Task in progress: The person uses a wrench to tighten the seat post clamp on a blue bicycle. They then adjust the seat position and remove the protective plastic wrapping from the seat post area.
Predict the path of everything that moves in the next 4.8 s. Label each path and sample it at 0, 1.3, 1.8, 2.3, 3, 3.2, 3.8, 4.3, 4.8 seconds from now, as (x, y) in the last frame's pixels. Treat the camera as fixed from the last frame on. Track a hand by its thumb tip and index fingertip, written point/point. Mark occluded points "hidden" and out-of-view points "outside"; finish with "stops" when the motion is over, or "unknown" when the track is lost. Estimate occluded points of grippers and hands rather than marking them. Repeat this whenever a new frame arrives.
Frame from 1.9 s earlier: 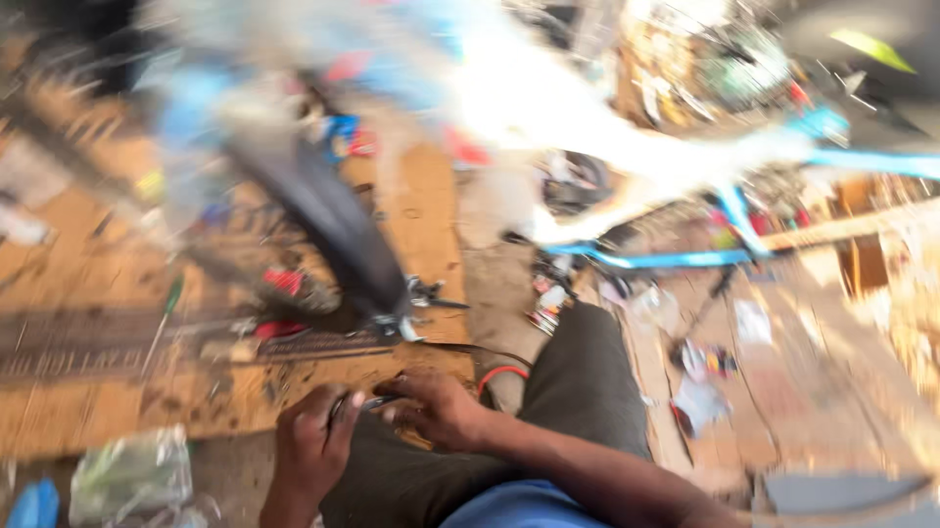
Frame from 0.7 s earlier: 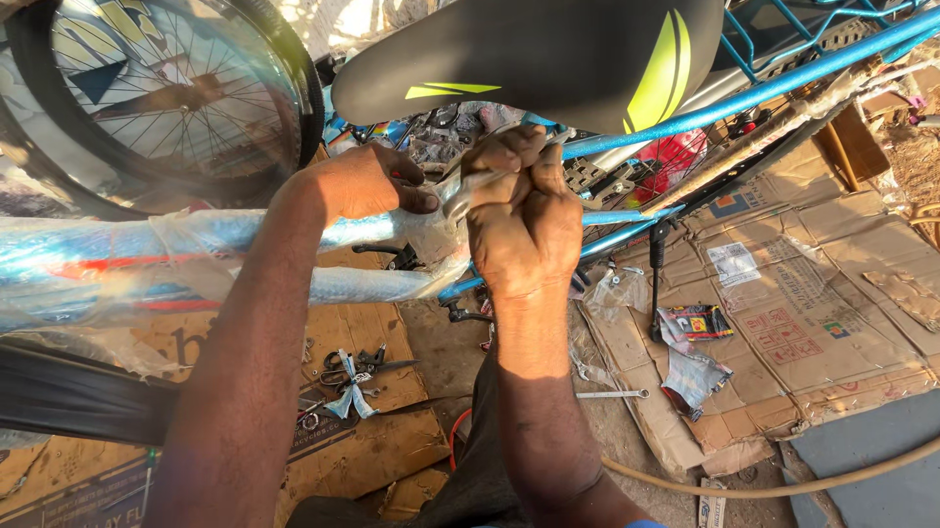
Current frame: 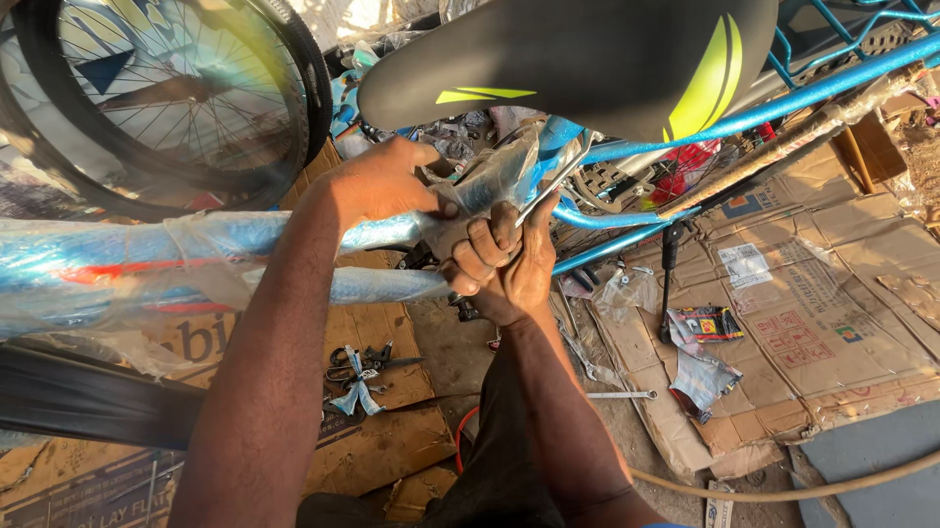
silver wrench: (535, 201) (554, 190) (533, 208) (527, 168) (570, 199) (535, 212) (527, 205) (570, 212) (523, 178)
blue bicycle: (455, 208) (470, 205) (464, 204) (465, 212) (471, 209) (477, 207) (470, 208) (485, 207) (459, 218)
left hand: (449, 216)/(449, 171) (497, 114)/(519, 106) (500, 104)/(510, 98) (499, 110)/(512, 106) (498, 103)/(507, 78) (506, 99)/(527, 84) (536, 116)/(549, 101) (539, 122)/(553, 99) (532, 120)/(542, 106)
right hand: (560, 196)/(510, 245) (578, 178)/(533, 202) (573, 185)/(525, 211) (587, 130)/(574, 134) (592, 192)/(535, 215) (574, 193)/(522, 218) (580, 180)/(537, 192) (601, 203)/(536, 232) (583, 148)/(552, 148)

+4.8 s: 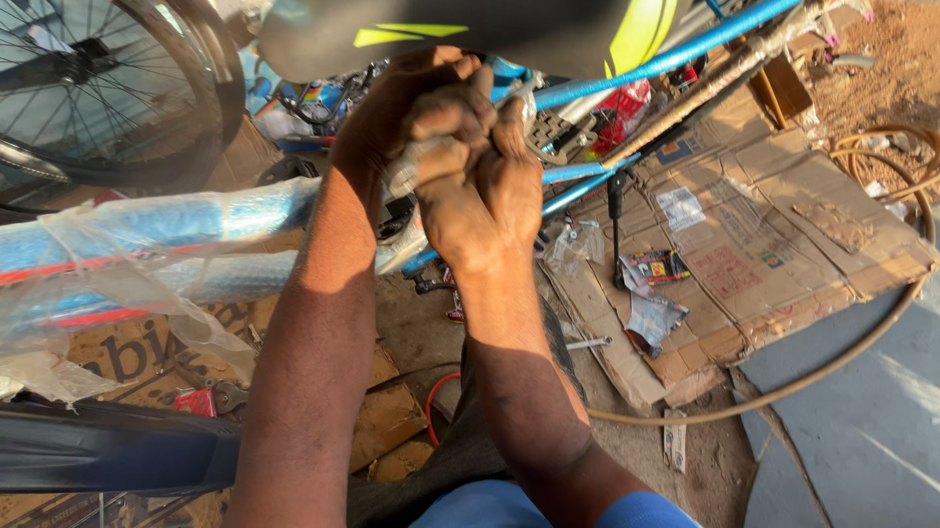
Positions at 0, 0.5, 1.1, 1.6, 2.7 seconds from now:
silver wrench: (463, 135) (510, 146) (481, 144) (519, 152) (517, 153)
blue bicycle: (402, 191) (427, 176) (408, 180) (422, 173) (428, 169)
right hand: (520, 98)/(489, 99) (537, 143)/(490, 175) (530, 107)/(504, 97) (536, 152)/(480, 178) (528, 163)/(478, 187)

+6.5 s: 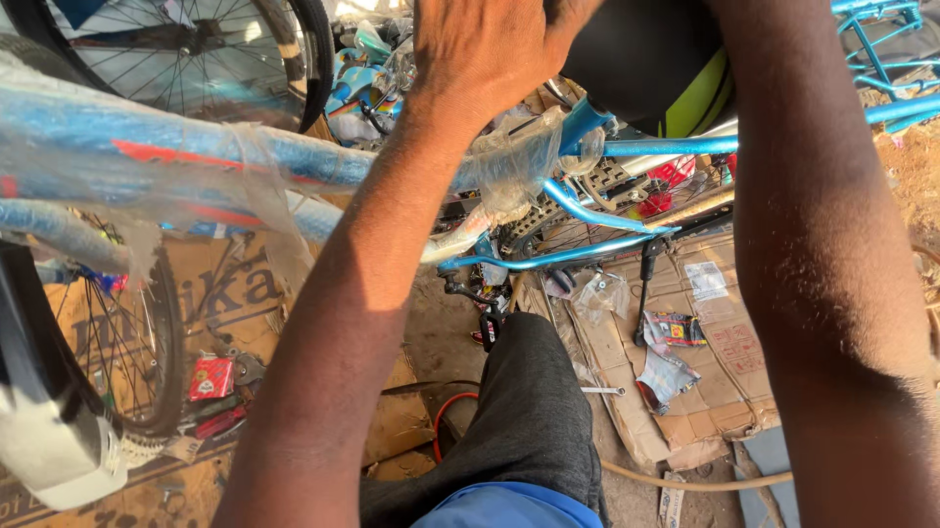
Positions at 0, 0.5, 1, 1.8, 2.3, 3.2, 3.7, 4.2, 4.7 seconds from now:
silver wrench: hidden hidden (608, 249) (559, 189) (615, 192) (509, 187) (515, 200) (615, 142) (609, 127)
blue bicycle: hidden (445, 193) (470, 192) (505, 190) (509, 182) (463, 175) (458, 176) (499, 195) (520, 172)

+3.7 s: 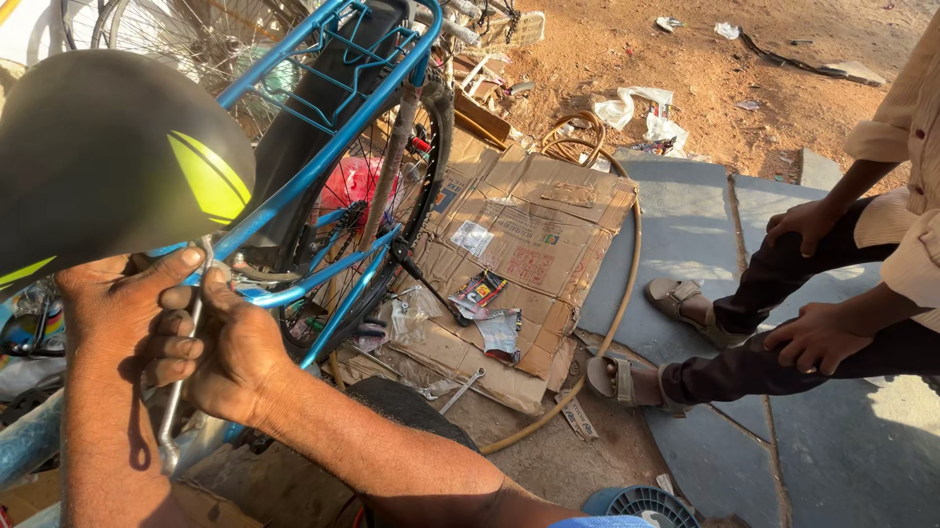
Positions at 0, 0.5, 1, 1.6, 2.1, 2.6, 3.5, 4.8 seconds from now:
silver wrench: (184, 359) (237, 245) (233, 233) (271, 324) (299, 347) (259, 265) (222, 317) (263, 264)
blue bicycle: (103, 389) (156, 372) (176, 329) (182, 330) (186, 326) (186, 331) (174, 343) (183, 335)
left hand: (210, 263)/(187, 234) (170, 234)/(171, 202) (183, 228)/(187, 209) (209, 237)/(197, 235) (198, 240)/(200, 242) (200, 246)/(204, 244) (186, 242)/(182, 234) (192, 246)/(187, 221)
right hand: (216, 271)/(176, 306) (209, 235)/(217, 222) (228, 222)/(237, 206) (262, 331)/(267, 323) (311, 358)/(302, 372) (255, 249)/(252, 282) (243, 268)/(218, 313) (264, 253)/(265, 295)

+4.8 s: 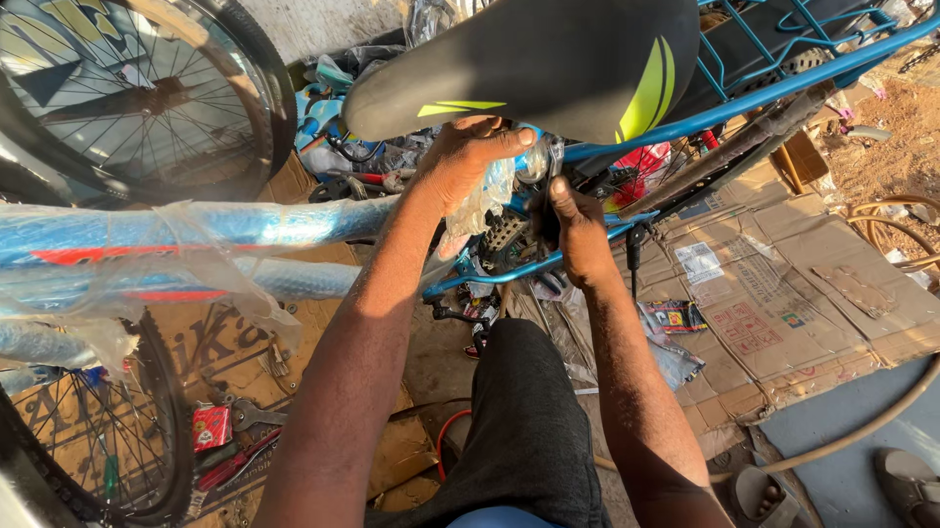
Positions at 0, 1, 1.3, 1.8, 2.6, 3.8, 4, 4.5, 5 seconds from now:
silver wrench: (552, 188) hidden hidden (605, 174) (594, 200) (568, 202) (580, 192) (558, 217) (501, 205)
blue bicycle: (463, 208) (453, 202) (454, 204) (497, 193) (467, 204) (449, 201) (446, 203) (447, 225) (439, 212)
left hand: (525, 141)/(526, 114) (547, 153)/(543, 124) (528, 190)/(510, 154) (525, 190)/(529, 198) (466, 212)/(456, 194) (477, 186)/(464, 165) (468, 193)/(459, 171) (472, 199)/(468, 179) (470, 194)/(464, 166)
right hand: (563, 181)/(531, 213) (561, 193)/(532, 209) (561, 173)/(531, 186) (610, 165)/(582, 174) (609, 200)/(567, 223) (584, 198)/(534, 227) (599, 190)/(559, 227) (567, 210)/(532, 223) (530, 201)/(494, 219)

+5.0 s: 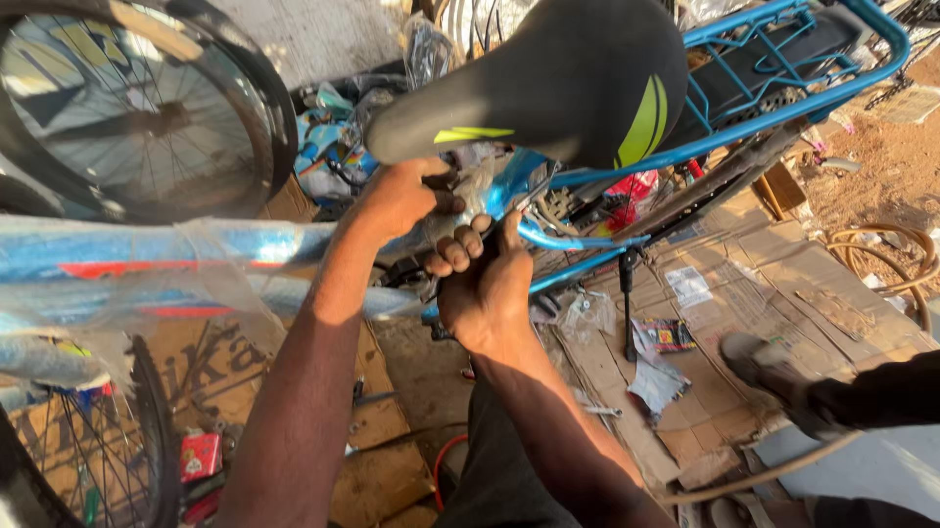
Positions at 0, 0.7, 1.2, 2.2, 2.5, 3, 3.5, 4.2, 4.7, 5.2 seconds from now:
silver wrench: (492, 224) (532, 236) (519, 251) (478, 234) (529, 269) (516, 246) (499, 253) (516, 242) (485, 258) (525, 248)
right hand: (519, 220)/(486, 236) (532, 250)/(506, 270) (531, 257)/(479, 284) (500, 236)/(466, 258) (535, 273)/(485, 304) (521, 246)/(483, 269) (520, 262)/(474, 285) (523, 248)/(488, 275) (512, 252)/(471, 275) (537, 248)/(500, 281)

